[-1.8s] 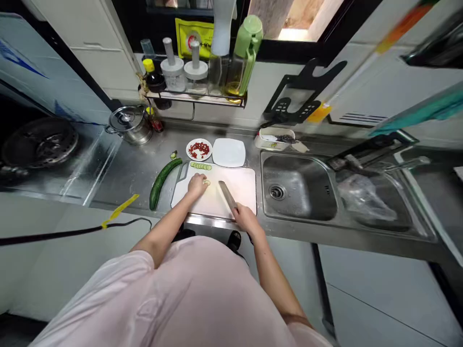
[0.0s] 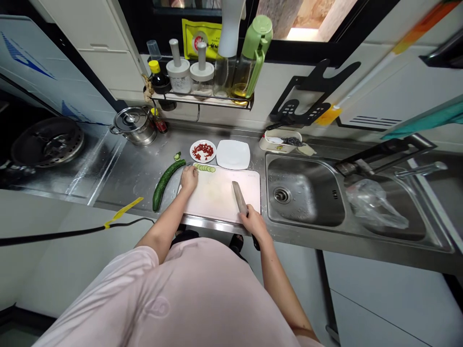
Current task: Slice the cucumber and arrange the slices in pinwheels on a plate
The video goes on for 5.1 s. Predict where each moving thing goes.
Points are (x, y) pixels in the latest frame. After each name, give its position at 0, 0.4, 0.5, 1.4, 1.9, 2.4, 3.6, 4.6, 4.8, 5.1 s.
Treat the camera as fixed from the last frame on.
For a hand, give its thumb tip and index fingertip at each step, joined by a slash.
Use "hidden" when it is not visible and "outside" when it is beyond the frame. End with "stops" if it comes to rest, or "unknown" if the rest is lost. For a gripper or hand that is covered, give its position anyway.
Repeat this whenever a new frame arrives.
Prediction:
kitchen knife with black handle: (239, 199) (241, 199) (241, 198) (240, 197) (238, 195) (227, 200) (222, 200) stops
round cucumber slice: hidden (212, 170) (213, 169) (215, 173) (212, 185) stops
left hand: (196, 172)/(197, 170) (212, 170)/(212, 166) (213, 170)/(213, 167) (213, 173)/(215, 171) (209, 184)/(210, 181) stops
right hand: (243, 214)/(244, 209) (244, 216)/(249, 201) (244, 214)/(250, 202) (244, 213)/(246, 215) (243, 210)/(245, 213) (234, 215)/(237, 217) (231, 217)/(235, 218) (230, 213)/(233, 213) stops

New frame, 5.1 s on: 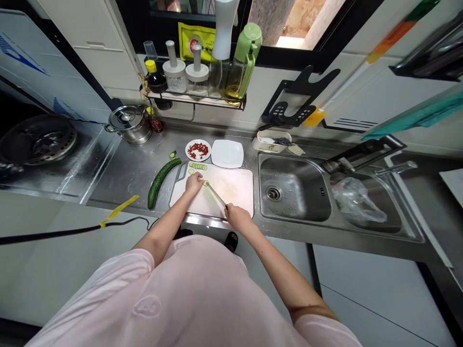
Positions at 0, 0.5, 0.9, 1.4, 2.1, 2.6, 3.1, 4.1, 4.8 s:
kitchen knife with black handle: (217, 197) (219, 199) (217, 195) (218, 197) (216, 196) (218, 198) (228, 195) (233, 193) (233, 193)
round cucumber slice: (206, 183) (207, 182) (206, 182) (206, 183) (205, 183) (207, 183) (206, 183) (189, 174) hidden
left hand: (203, 181)/(202, 178) (203, 181)/(202, 178) (203, 181)/(202, 178) (202, 181)/(202, 178) (202, 181)/(202, 178) (204, 181)/(203, 178) (206, 184)/(206, 181) (188, 173)/(190, 171) (205, 168)/(205, 164)
right hand: (226, 210)/(229, 211) (228, 212)/(230, 214) (225, 209)/(227, 210) (226, 210)/(228, 211) (225, 208)/(227, 210) (227, 212)/(230, 213) (233, 212)/(235, 216) (236, 209)/(238, 214) (236, 209)/(238, 213)

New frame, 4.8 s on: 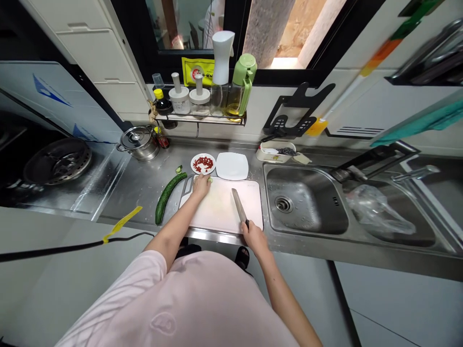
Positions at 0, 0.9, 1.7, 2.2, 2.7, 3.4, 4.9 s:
kitchen knife with black handle: (239, 206) (238, 207) (226, 210) stops
round cucumber slice: (210, 180) (214, 192) stops
left hand: (210, 181)/(210, 177) (214, 191)/(213, 188) (211, 193)/(212, 192) stops
right hand: (244, 223)/(246, 227) (243, 223)/(246, 226) (233, 225)/(236, 228) (234, 226)/(236, 227) stops

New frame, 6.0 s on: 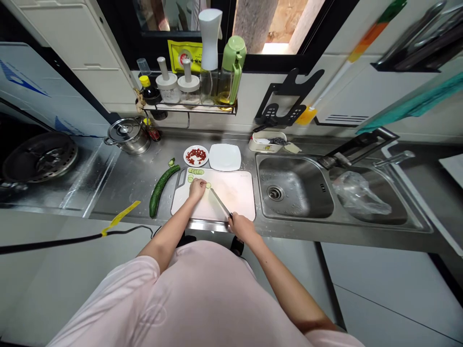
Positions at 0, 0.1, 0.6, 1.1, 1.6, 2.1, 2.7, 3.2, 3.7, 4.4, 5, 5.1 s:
kitchen knife with black handle: (221, 203) (221, 204) (223, 205) (233, 198) stops
round cucumber slice: (208, 185) (208, 186) (209, 185) (209, 185) (209, 185) (204, 190) (188, 183) (190, 181) hidden hidden (189, 183) (189, 183)
round cucumber slice: hidden hidden hidden hidden hidden hidden hidden hidden (202, 171) (208, 176) (211, 187) (211, 186)
left hand: (204, 184)/(206, 184) (204, 184)/(206, 184) (204, 185)/(206, 183) (207, 186)/(208, 183) (206, 186)/(207, 184) (203, 190)/(204, 189) (189, 183)/(189, 180) (191, 181)/(192, 176) (201, 174)/(201, 169) (207, 176)/(206, 177) (208, 186)/(209, 186) (208, 186)/(209, 185)
right hand: (230, 218)/(232, 220) (230, 218)/(233, 221) (230, 219)/(233, 223) (236, 211)/(239, 216) stops

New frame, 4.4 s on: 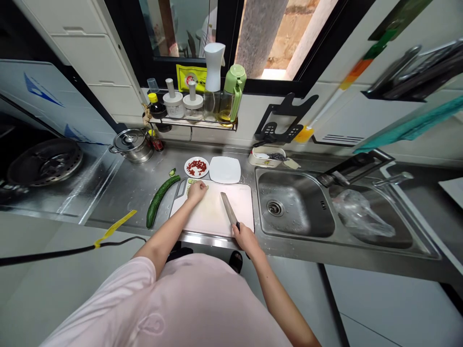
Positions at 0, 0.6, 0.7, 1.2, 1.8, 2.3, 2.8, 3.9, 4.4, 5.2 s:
kitchen knife with black handle: (229, 209) (228, 209) (228, 209) (220, 213) (220, 214) (220, 213) (218, 212) (222, 213) (220, 212) (222, 215)
round cucumber slice: (207, 187) (210, 198) stops
left hand: (206, 188)/(205, 188) (207, 197)/(208, 197) (206, 197)/(207, 196) stops

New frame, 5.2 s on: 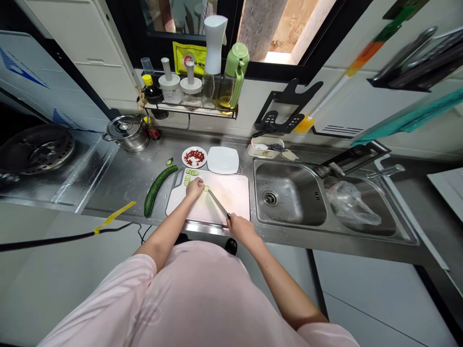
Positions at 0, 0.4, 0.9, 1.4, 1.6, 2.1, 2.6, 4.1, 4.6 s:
kitchen knife with black handle: (219, 204) (217, 201) (217, 201) (217, 201) (219, 202) (226, 201) (233, 199) stops
round cucumber slice: (206, 188) (206, 188) (206, 187) (206, 187) (207, 188) (207, 188) (207, 187) (184, 185) hidden
left hand: (203, 186)/(203, 183) (203, 186)/(203, 183) (204, 185)/(203, 184) (203, 185)/(203, 183) (203, 185)/(203, 183) (203, 186)/(204, 183) (207, 190)/(207, 186) (184, 186)/(185, 185) (193, 178)/(193, 174)

